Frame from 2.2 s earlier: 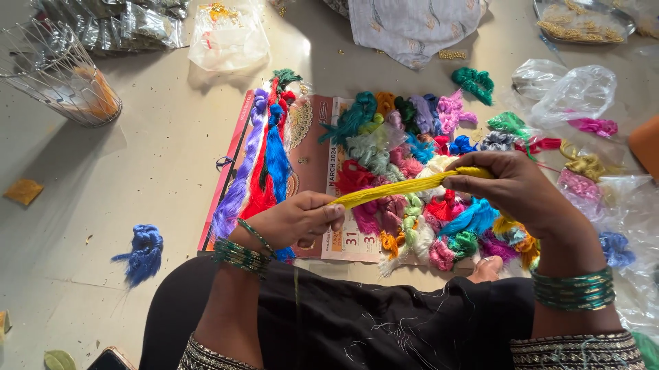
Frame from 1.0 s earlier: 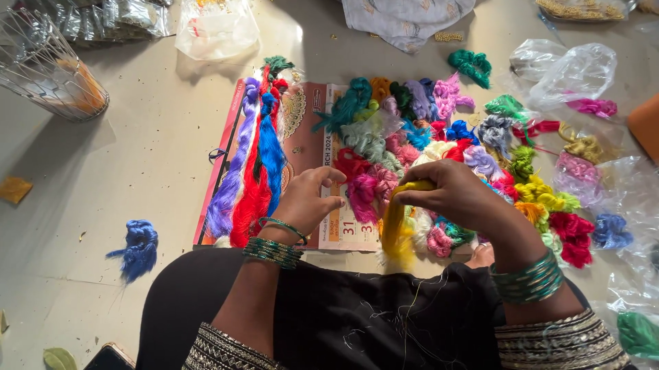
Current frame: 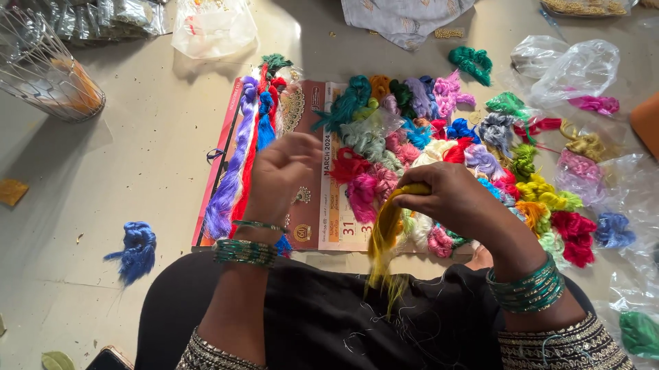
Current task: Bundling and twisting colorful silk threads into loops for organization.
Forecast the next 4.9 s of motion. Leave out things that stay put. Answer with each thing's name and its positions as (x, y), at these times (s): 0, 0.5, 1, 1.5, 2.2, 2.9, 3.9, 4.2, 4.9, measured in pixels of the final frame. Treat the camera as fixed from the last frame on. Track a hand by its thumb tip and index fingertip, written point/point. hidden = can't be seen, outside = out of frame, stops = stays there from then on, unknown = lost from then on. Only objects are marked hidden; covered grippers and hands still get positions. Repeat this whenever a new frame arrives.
yellow silk thread skein: (387, 221) (388, 207) (394, 195) (401, 174) (393, 173) (390, 180) (381, 165) (361, 172) (349, 186)
left hand: (317, 177)/(329, 149) (411, 227)/(411, 170) (394, 204)/(399, 181) (371, 199)/(368, 215) (352, 197)/(347, 216) (362, 213)/(357, 221) (343, 174)/(337, 191) (324, 156)/(334, 169) (305, 156)/(322, 160)
right hand: (395, 202)/(398, 192) (386, 209)/(382, 203) (387, 202)/(385, 198) (438, 160)/(431, 156) (435, 160)/(428, 155) (426, 166)/(424, 161) (419, 168)/(419, 160) (397, 200)/(395, 188) (373, 220)/(372, 207)

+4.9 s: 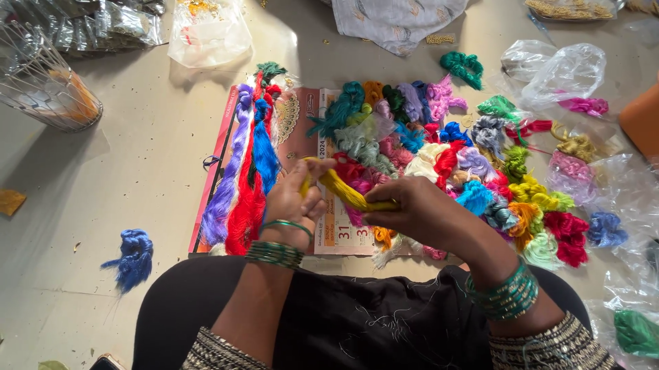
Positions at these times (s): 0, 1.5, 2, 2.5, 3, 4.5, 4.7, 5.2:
yellow silk thread skein: (342, 189) (368, 183) (366, 179) (369, 175) (369, 177) stops
left hand: (298, 161)/(315, 164) (369, 187)/(374, 200) (367, 183)/(377, 196) (368, 181)/(382, 186) (369, 181)/(380, 191) (377, 188)/(386, 197) stops
right hand: (366, 221)/(365, 209) (385, 182)/(362, 161) (378, 190)/(362, 157) (379, 183)/(367, 155) (376, 186)/(367, 159) (374, 195)/(366, 173) stops

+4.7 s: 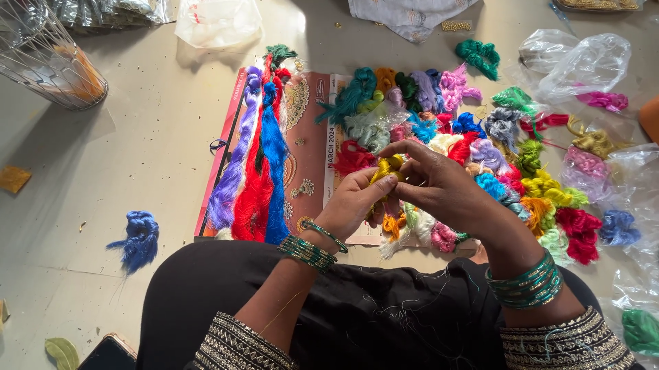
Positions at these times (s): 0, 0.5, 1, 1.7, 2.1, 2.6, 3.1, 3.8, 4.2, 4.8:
yellow silk thread skein: (386, 170) (386, 170) (387, 169) (382, 163) (381, 171) (375, 176) (380, 172) stops
left hand: (388, 176)/(396, 188) (388, 176)/(396, 187) (389, 175)/(398, 184) (379, 165)/(392, 178) (374, 167)/(389, 181) (375, 184)/(382, 190) (384, 185)/(379, 178) (370, 186)/(362, 172) (373, 178)/(378, 176) (377, 175)/(376, 173)
right hand: (387, 185)/(380, 162) (387, 185)/(381, 162) (386, 183)/(380, 161) (391, 173)/(383, 145) (388, 171)/(386, 153) (379, 194)/(369, 160) (382, 195)/(370, 157) (389, 182)/(378, 165) (392, 175)/(381, 169) (392, 174)/(381, 162)

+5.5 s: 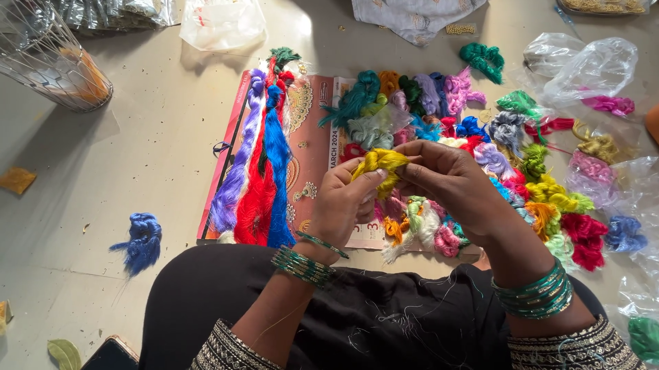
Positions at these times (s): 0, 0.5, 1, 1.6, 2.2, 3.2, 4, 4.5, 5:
left hand: (382, 174)/(384, 173) (392, 179)/(394, 168) (391, 180)/(396, 173) (389, 184)/(394, 176) (387, 184)/(391, 184) (378, 171)/(377, 182) (381, 174)/(386, 178) (380, 178)/(374, 192) (378, 175)/(381, 181)
right hand: (407, 165)/(390, 157) (407, 166)/(393, 157) (406, 168)/(392, 161) (401, 173)/(389, 168) (404, 174)/(389, 167) (411, 168)/(394, 166) (403, 174)/(396, 177) (406, 169)/(394, 177) (410, 169)/(398, 165)

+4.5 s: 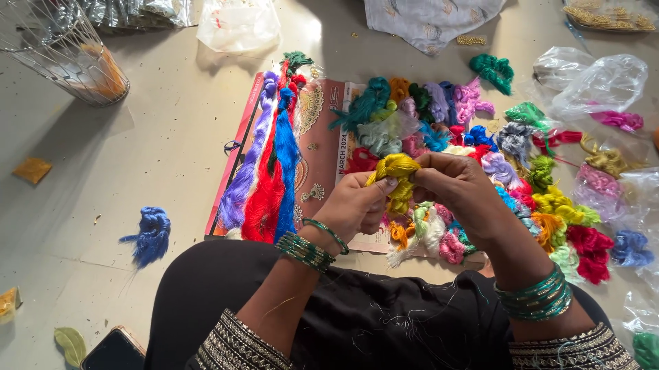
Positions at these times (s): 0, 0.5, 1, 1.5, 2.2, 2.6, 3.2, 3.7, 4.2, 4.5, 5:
left hand: (390, 180)/(384, 194) (390, 176)/(392, 183) (388, 179)/(393, 183) (391, 177)/(393, 179) (390, 179)/(394, 173) (395, 183)/(399, 175) (400, 186)/(402, 179) (400, 190)/(405, 178) (401, 190)/(404, 178) (402, 189)/(406, 177) (389, 181)/(382, 186)
right hand: (417, 172)/(404, 179) (421, 172)/(409, 168) (421, 176)/(409, 174) (413, 172)/(411, 168) (414, 171)/(413, 168) (416, 177)/(413, 172) (415, 180)/(415, 178) (416, 186)/(410, 176) (417, 187)/(412, 175) (416, 184)/(411, 176) (415, 170)/(403, 171)

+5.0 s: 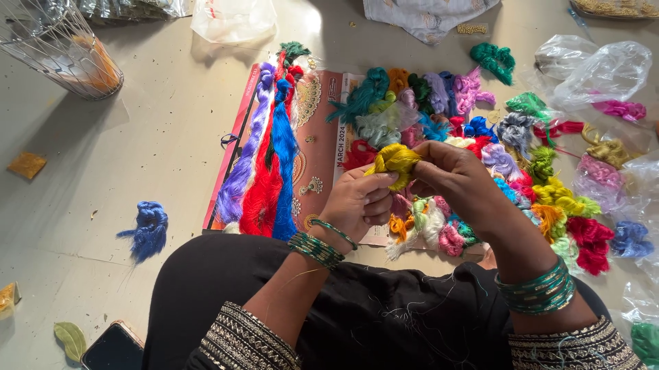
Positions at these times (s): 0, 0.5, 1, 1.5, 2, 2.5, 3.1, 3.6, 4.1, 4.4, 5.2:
left hand: (388, 175)/(382, 180) (389, 181)/(391, 176) (391, 176)/(387, 179) (391, 180)/(385, 186) (390, 181)/(390, 178) (394, 184)/(386, 191) (400, 192)/(400, 181) (399, 174)/(381, 193) (395, 181)/(392, 178) (397, 178)/(399, 176) (403, 187)/(406, 185)

